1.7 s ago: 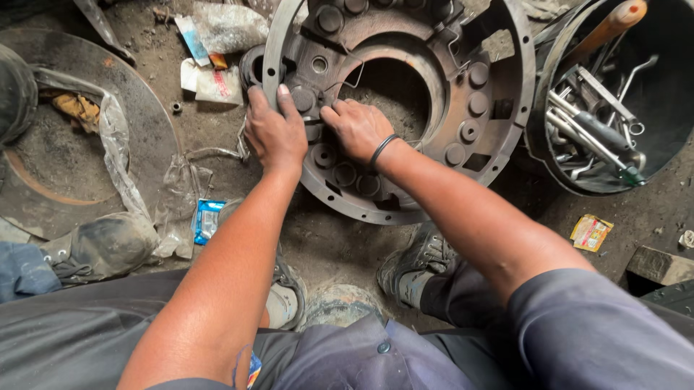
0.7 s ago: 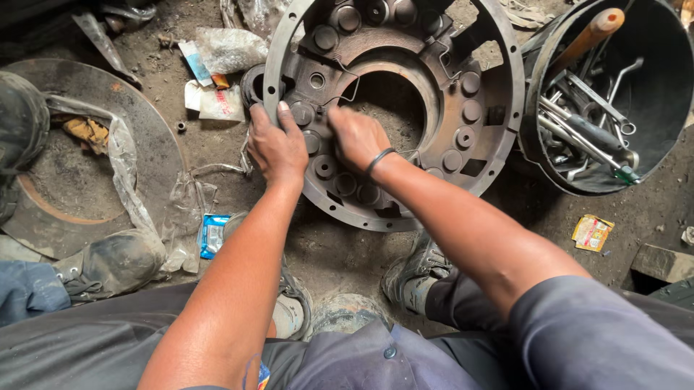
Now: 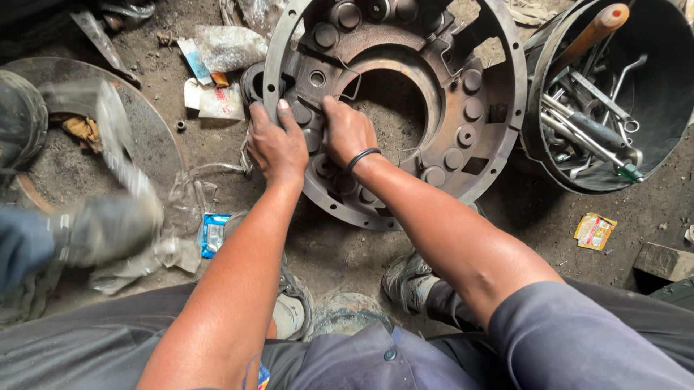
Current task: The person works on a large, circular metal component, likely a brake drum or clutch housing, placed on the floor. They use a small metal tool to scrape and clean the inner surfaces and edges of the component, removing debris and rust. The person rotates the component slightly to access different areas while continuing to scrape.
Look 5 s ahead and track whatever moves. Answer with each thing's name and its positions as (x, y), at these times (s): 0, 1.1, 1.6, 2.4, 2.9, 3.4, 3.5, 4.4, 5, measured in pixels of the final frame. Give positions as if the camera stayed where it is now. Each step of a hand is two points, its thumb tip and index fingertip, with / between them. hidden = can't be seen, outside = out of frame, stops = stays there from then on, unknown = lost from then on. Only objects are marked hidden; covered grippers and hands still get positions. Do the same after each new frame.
small flat metal scraper: hidden (328, 152) (340, 160) (356, 171) (355, 150) (353, 150) (352, 149) (337, 132) (347, 129)
right hand: (331, 122)/(329, 113) (348, 147)/(338, 147) (351, 157)/(339, 157) (360, 175)/(356, 177) (370, 159)/(354, 153) (369, 152)/(361, 148) (364, 133)/(349, 123) (359, 131)/(345, 128) (361, 137)/(355, 136)

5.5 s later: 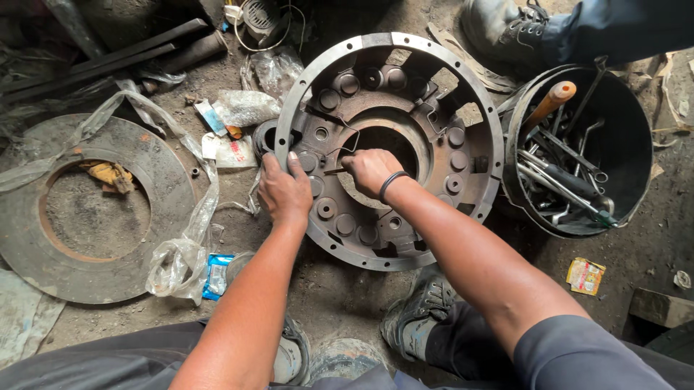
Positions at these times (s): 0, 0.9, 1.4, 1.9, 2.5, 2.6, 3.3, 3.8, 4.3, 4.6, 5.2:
small flat metal scraper: (337, 170) (335, 173) (350, 184) (358, 197) (342, 168) (332, 173) (357, 182) (342, 162) (331, 166) (345, 161) (352, 189)
right hand: (360, 172)/(350, 169) (357, 174)/(345, 172) (362, 186)/(351, 186) (377, 199)/(374, 195) (355, 173)/(347, 174) (354, 171)/(348, 170) (373, 185)/(371, 186) (361, 165)/(350, 161) (349, 165)/(336, 162) (361, 165)/(349, 164) (366, 188)/(359, 191)

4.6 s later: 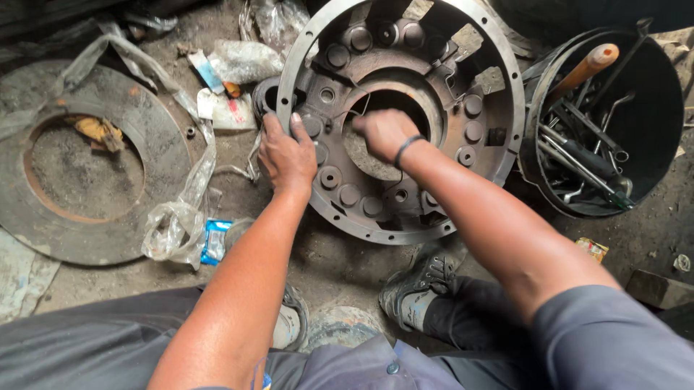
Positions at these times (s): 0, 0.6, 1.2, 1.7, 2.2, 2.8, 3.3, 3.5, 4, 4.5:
small flat metal scraper: (354, 128) (359, 158) (370, 169) (356, 162) (370, 163) (366, 157) (355, 158) (369, 168) (445, 122) hidden
right hand: (370, 133)/(358, 131) (374, 159)/(366, 161) (384, 165)/(380, 167) (379, 155)/(373, 156) (375, 157)/(379, 158) (379, 166)/(373, 163) (368, 162)/(365, 162) (384, 170)/(385, 169) (454, 127)/(451, 130) (449, 131)/(451, 132)

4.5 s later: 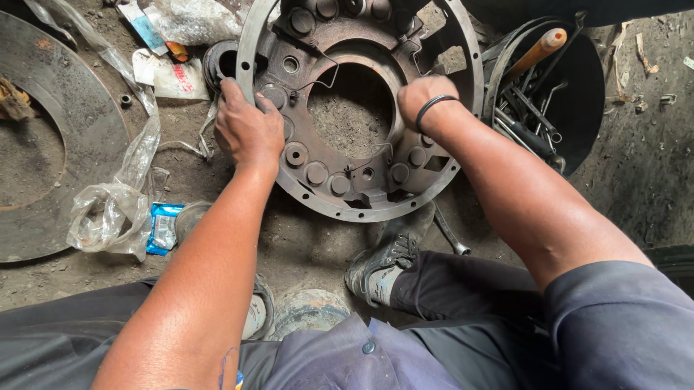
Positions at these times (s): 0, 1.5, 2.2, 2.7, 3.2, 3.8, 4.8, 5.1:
small flat metal scraper: hidden hidden (381, 144) (367, 161) (381, 146) hidden hidden hidden
right hand: (413, 107)/(414, 108) (413, 131)/(412, 132) (388, 151)/(382, 150) (385, 154)/(379, 154) (394, 145)/(382, 145) (374, 157)/(367, 154) (353, 149)/(354, 150) (343, 158)/(349, 164)

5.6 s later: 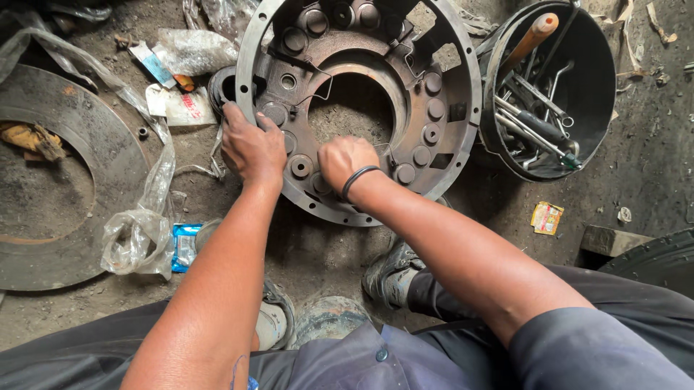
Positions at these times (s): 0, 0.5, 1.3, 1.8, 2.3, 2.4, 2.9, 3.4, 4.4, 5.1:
small flat metal scraper: hidden hidden hidden hidden hidden hidden hidden (311, 124) (317, 137) (313, 105)
right hand: (332, 159)/(337, 167) (335, 165)/(340, 170) (325, 155)/(329, 158) (322, 134)/(327, 140) (325, 153)/(331, 158) (323, 154)/(329, 158) (324, 136)/(326, 136) (321, 135)/(314, 120) (329, 147)/(317, 126) (319, 119)/(312, 96)

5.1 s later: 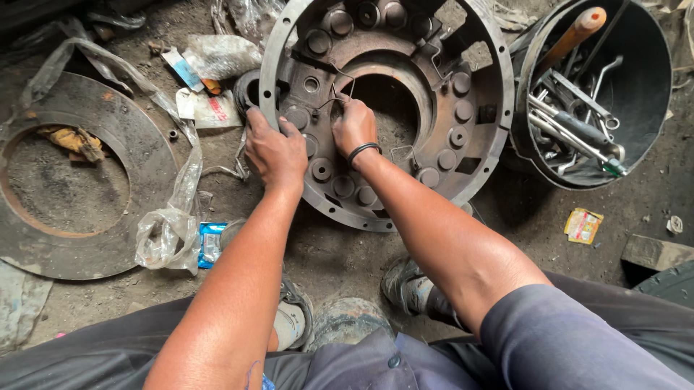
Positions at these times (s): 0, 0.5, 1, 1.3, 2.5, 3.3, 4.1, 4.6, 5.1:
small flat metal scraper: (338, 106) (365, 79) (388, 53) (408, 52) (409, 52) (359, 58) (368, 62) (381, 79) (367, 86)
right hand: (345, 120)/(338, 96) (364, 92)/(355, 78) (398, 28)/(382, 49) (396, 43)/(395, 45) (387, 47)/(386, 58) (344, 61)/(353, 62) (343, 71)/(341, 83) (358, 75)/(353, 80) (338, 92)/(337, 93)

